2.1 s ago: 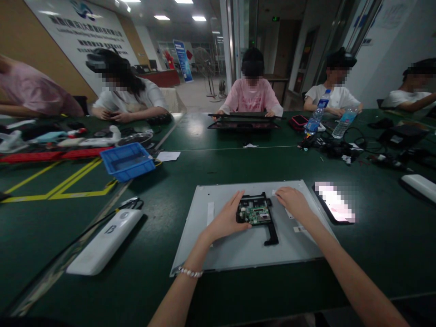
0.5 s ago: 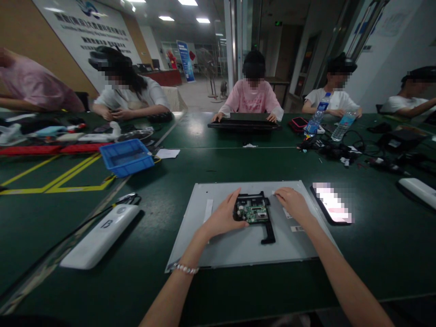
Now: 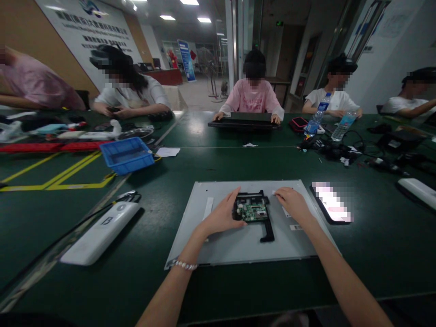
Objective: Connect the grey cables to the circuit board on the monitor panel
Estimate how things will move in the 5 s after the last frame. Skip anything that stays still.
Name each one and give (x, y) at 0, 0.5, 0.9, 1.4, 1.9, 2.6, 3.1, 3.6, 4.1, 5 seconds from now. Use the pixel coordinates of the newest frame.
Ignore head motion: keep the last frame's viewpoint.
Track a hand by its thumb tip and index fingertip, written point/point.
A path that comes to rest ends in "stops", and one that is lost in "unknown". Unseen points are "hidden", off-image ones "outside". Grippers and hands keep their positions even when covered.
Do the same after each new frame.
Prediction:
small white tape piece: (274, 193) (274, 193) (276, 192) (245, 194) stops
short translucent white tape piece: hidden hidden hidden (287, 204) (287, 204) (287, 204) (287, 204) (288, 200) (287, 203) (272, 209)
left hand: (245, 225)/(241, 187) (245, 225)/(241, 187) (244, 225)/(239, 187) (244, 227)/(242, 192) (244, 226)/(241, 191) (244, 226)/(240, 191) (244, 227)/(240, 190) (245, 225)/(240, 189) (246, 225)/(241, 189) (266, 218)/(271, 206)
right hand: (279, 196)/(275, 195) (279, 196)/(275, 196) (279, 194)/(275, 193) (248, 193)/(245, 194) (247, 194)/(244, 194) (247, 194)/(244, 194) (248, 194)/(244, 192) (291, 202)/(290, 196) (290, 203)/(287, 202) (277, 208)/(273, 203)

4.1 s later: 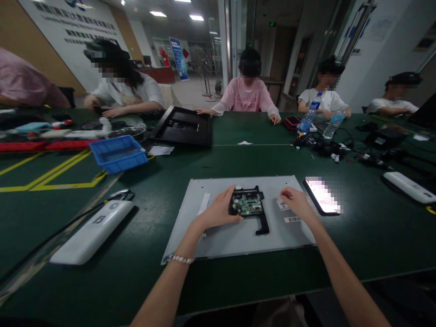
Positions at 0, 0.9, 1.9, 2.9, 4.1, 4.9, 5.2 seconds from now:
short translucent white tape piece: (281, 197) (267, 202) (264, 203) (267, 207) stops
long white tape strip: (204, 203) (204, 203) (204, 203) hidden (214, 218) stops
left hand: (241, 219)/(235, 184) (260, 211)/(265, 200) (261, 213)/(266, 207) (224, 192)/(230, 183) (209, 205)/(212, 206) (212, 224)/(218, 215) (213, 225)/(216, 211)
right hand: (283, 197)/(281, 197) (271, 202)/(267, 197) (268, 204)/(265, 203) (276, 199)/(272, 198) (235, 234)/(223, 220) (219, 255)/(214, 233) (213, 280)/(216, 235)

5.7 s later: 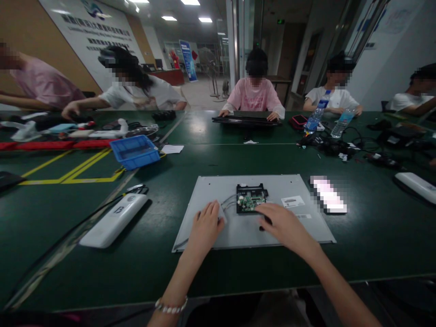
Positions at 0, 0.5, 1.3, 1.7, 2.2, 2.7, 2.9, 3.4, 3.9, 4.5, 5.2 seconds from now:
short translucent white tape piece: (269, 202) (269, 202) (286, 194) (286, 193) (284, 195) (285, 194) (284, 194) (285, 193) (283, 194) (285, 193) hidden
long white tape strip: (222, 213) (220, 211) (217, 204) (210, 203) (209, 198) stops
left hand: (219, 219)/(221, 206) (224, 221)/(224, 207) (214, 215)/(220, 215) (206, 214)/(210, 216) (238, 190)/(239, 190) (242, 183)/(243, 185) (241, 178)/(242, 180) (240, 179)/(239, 174) (239, 208)/(240, 180) (239, 213)/(241, 182) (237, 215)/(239, 183)
right hand: (260, 221)/(254, 211) (272, 206)/(268, 200) (292, 190)/(291, 191) (293, 190)/(291, 190) (291, 190)/(288, 190) (291, 189)/(289, 191) (292, 190)/(288, 190) (289, 197)/(285, 191) (288, 197)/(286, 193) (290, 192)/(288, 188) (280, 189)/(276, 186)

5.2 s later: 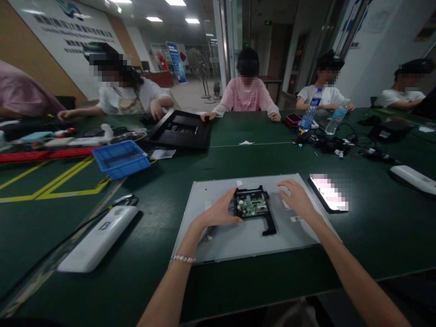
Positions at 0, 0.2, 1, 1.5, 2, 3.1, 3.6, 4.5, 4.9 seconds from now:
small white tape piece: (239, 183) (239, 183) (259, 185) (272, 187) (271, 187) (270, 186) (271, 184) (243, 190) (242, 190)
left hand: (239, 221)/(239, 187) (239, 222)/(239, 188) (239, 223)/(238, 189) (239, 210)/(237, 186) (231, 193)/(233, 195) (242, 222)/(238, 187) stops
right hand: (281, 191)/(277, 187) (262, 186)/(258, 183) (264, 180)/(264, 182) (278, 189)/(274, 189) (277, 190)/(272, 187) (276, 188)/(271, 187) (273, 185)/(270, 184) (246, 189)/(243, 191) (247, 190)/(243, 191)

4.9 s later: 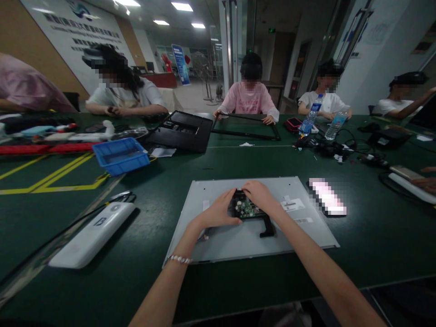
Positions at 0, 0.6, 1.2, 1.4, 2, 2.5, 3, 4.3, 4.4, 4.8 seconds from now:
short translucent white tape piece: hidden hidden hidden hidden hidden hidden (287, 197) (271, 206) stops
left hand: (240, 223)/(238, 188) (241, 223)/(239, 188) (240, 222)/(239, 188) (240, 222)/(238, 188) (240, 222)/(237, 188) (239, 222)/(237, 188) (240, 221)/(237, 186) (266, 215)/(271, 208) stops
right hand: (246, 190)/(242, 191) (245, 190)/(243, 192) (246, 188)/(243, 189) (246, 190)/(242, 191) (245, 190)/(242, 190) (264, 187)/(258, 184) (291, 201)/(287, 195) (273, 204)/(272, 204) stops

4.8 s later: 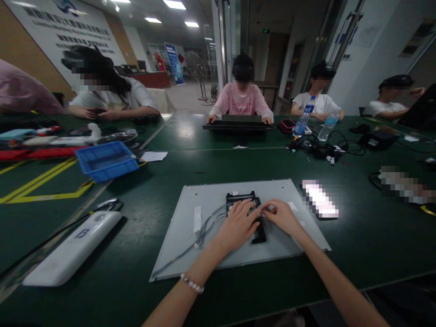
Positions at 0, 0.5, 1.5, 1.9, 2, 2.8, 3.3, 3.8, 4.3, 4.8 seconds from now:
short translucent white tape piece: (262, 212) (263, 213) (264, 217) (264, 217) (264, 217) (264, 217) (264, 217) (264, 217) (264, 214) (275, 205)
long white tape strip: (198, 218) (198, 218) (200, 223) (208, 229) (209, 230) (206, 226) (209, 225) (214, 227) hidden hidden
left hand: (258, 223)/(264, 213) (203, 206)/(206, 195) (198, 215)/(201, 212) (202, 216)/(203, 216) (203, 218)/(204, 218) (209, 235)/(213, 229) (210, 236)/(211, 221) (214, 224)/(216, 220) (235, 197)/(236, 199) (245, 187)/(245, 190)
right hand: (265, 212)/(263, 211) (269, 209)/(266, 209) (265, 211)/(259, 210) (238, 229)/(230, 214) (225, 245)/(217, 225) (214, 281)/(209, 247) (215, 297)/(212, 253) (271, 214)/(265, 210) (268, 219)/(262, 211) (278, 207)/(276, 204)

